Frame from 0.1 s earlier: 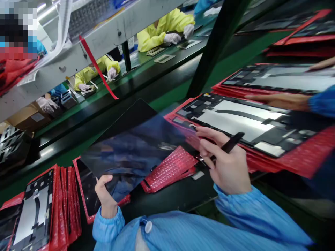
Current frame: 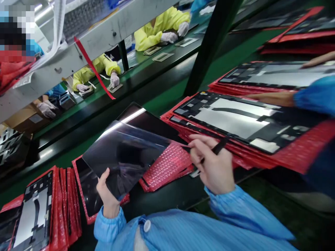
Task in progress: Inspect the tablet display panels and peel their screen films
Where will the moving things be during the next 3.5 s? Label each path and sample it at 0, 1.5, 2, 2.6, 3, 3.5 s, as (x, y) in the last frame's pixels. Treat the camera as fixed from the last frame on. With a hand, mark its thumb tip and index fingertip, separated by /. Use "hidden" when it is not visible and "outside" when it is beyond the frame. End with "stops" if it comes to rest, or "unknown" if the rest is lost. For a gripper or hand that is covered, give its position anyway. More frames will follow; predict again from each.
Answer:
glossy black display panel with clear film: (131, 148) (149, 154) (111, 169) (98, 170) stops
red bubble-wrap sleeve: (163, 162) (150, 156) (114, 174) (98, 173) stops
black pen-like tweezers: (217, 149) (183, 154) (176, 161) (230, 153) (213, 153) (211, 149)
left hand: (109, 169)/(108, 168) (128, 168)/(132, 173) (100, 182)/(100, 180) (84, 187)/(80, 186) (115, 175)/(114, 171) (136, 176)/(139, 175)
right hand: (190, 140)/(188, 140) (167, 155)/(167, 154) (161, 163)/(160, 163) (216, 149)/(212, 150) (201, 148)/(201, 151) (199, 146)/(197, 147)

